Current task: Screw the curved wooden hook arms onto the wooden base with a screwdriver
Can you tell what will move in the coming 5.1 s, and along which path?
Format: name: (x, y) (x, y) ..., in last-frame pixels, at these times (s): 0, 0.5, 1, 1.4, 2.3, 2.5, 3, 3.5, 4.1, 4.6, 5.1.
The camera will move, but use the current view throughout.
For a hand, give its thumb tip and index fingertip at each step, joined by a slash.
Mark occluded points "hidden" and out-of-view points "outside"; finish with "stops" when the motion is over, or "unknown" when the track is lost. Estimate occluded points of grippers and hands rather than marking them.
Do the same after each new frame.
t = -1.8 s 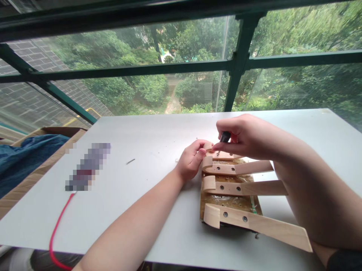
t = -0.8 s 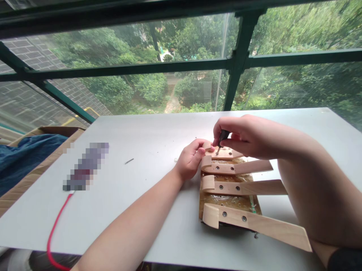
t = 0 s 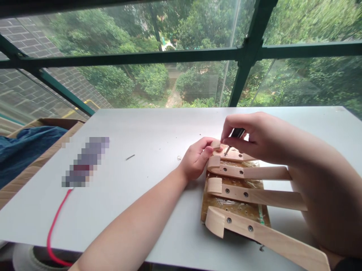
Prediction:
black-handled screwdriver: (235, 136) (235, 136) (238, 137) (238, 134) (240, 139) (239, 134) (235, 139) (238, 137) (239, 130) (329, 98) (320, 159)
right hand: (229, 143)/(231, 142) (244, 141)/(232, 139) (237, 145)/(239, 141) (234, 141)/(236, 140) (237, 147)/(243, 143) (232, 143)/(253, 138) (238, 146)/(226, 144) (243, 143)/(238, 142) (235, 135)/(242, 132) (333, 95)/(325, 85) (326, 150)/(325, 148)

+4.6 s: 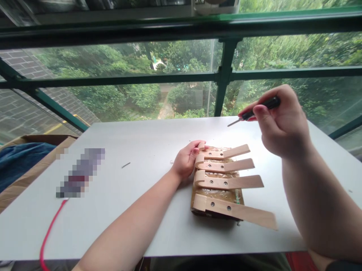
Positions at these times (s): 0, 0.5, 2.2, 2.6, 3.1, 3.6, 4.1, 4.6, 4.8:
black-handled screwdriver: (256, 111) (275, 151) (271, 157) (273, 160) (272, 159) (274, 162) (274, 165) (275, 173) (274, 173)
left hand: (199, 149)/(205, 143) (200, 153)/(203, 145) (131, 174)/(138, 167) (133, 177)/(141, 171) (135, 179)/(142, 174) (135, 178)/(140, 175) (143, 164)/(145, 159) (224, 151)/(220, 145) (221, 154)/(219, 152)
right hand: (257, 109)/(253, 103) (276, 144)/(277, 143) (264, 159)/(261, 151) (265, 159)/(261, 153) (265, 160)/(261, 153) (266, 161)/(263, 153) (267, 162)/(262, 159) (268, 169)/(266, 172) (266, 169)/(264, 172)

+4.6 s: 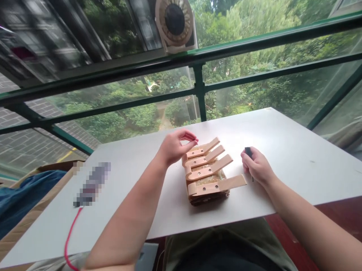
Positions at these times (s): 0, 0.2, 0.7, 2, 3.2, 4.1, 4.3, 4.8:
black-handled screwdriver: (249, 156) (248, 156) (247, 156) (248, 154) (204, 125) (201, 128) stops
left hand: (198, 143)/(196, 139) (201, 147)/(200, 146) (200, 150)/(198, 150) stops
right hand: (243, 154)/(243, 157) (241, 154)/(242, 157) (240, 155)/(241, 158) (245, 150)/(243, 155) (204, 130)/(201, 128) (203, 134)/(199, 132) stops

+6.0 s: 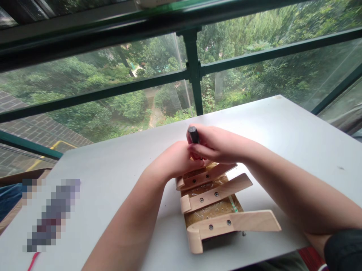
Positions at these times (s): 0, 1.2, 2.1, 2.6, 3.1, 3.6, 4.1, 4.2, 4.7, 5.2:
black-handled screwdriver: (195, 137) (200, 136) (198, 137) (198, 137) (198, 138) (198, 141) (201, 138) (201, 138) (199, 138) (203, 138)
left hand: (202, 162)/(200, 162) (205, 164)/(205, 163) (201, 160)/(204, 161) (200, 160)/(204, 161) (200, 160)/(201, 162) (202, 162)/(203, 163) (205, 162)/(205, 161) (205, 162)/(205, 160) stops
right hand: (192, 148)/(195, 145) (192, 139)/(195, 141) (190, 142)/(194, 142) (190, 142)/(195, 143) (188, 141)/(196, 142) (201, 142)/(189, 139) (195, 145)/(207, 142) (195, 144)/(208, 141) (201, 145)/(189, 137) (202, 144)/(201, 141)

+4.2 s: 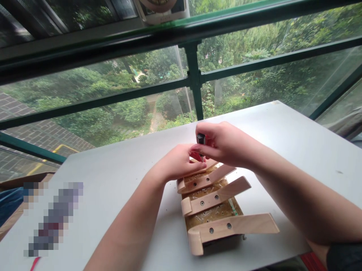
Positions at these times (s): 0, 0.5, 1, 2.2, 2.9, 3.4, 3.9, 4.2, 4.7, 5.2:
black-handled screwdriver: (201, 142) (200, 143) (203, 143) (202, 143) (203, 142) (206, 143) (208, 150) (208, 147) (214, 135) (210, 148)
right hand: (196, 148)/(208, 146) (201, 149)/(190, 141) (202, 149)/(202, 145) (202, 148)/(203, 145) (204, 151)/(195, 146) (207, 149)/(204, 147) (206, 148)/(211, 149) (206, 149)/(205, 147) (211, 142)/(209, 133) (208, 156)/(207, 155)

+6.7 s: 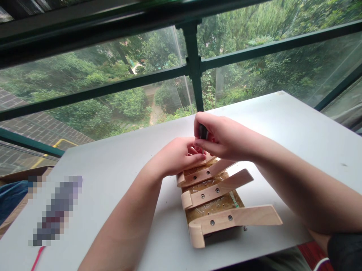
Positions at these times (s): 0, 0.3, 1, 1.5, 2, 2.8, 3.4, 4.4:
right hand: (200, 143)/(201, 138) (196, 144)/(198, 139) (196, 143)/(199, 139) (197, 143)/(199, 139) (196, 144)/(199, 139) (198, 142)/(201, 138) (208, 135)/(188, 133) (209, 137)/(189, 137)

